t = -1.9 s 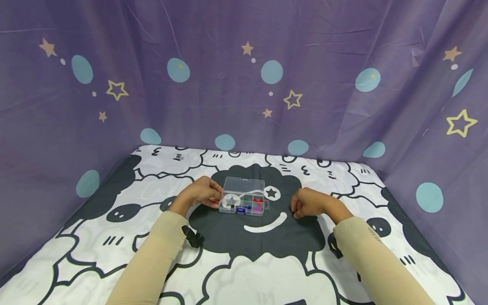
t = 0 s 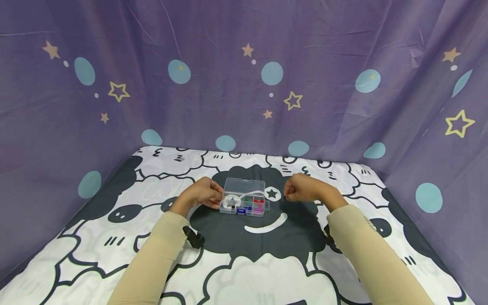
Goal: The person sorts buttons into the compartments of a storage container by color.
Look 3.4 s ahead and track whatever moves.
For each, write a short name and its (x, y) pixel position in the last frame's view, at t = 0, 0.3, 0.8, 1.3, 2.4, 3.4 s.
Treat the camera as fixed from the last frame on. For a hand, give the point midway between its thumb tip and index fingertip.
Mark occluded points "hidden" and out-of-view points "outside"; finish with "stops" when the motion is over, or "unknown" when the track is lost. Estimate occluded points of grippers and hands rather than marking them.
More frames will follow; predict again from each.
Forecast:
small black button: (286, 199) (279, 195) (268, 195) (257, 193) (241, 199) hidden
right hand: (282, 199) (277, 196) (265, 193) (254, 193) (237, 199) (241, 200)

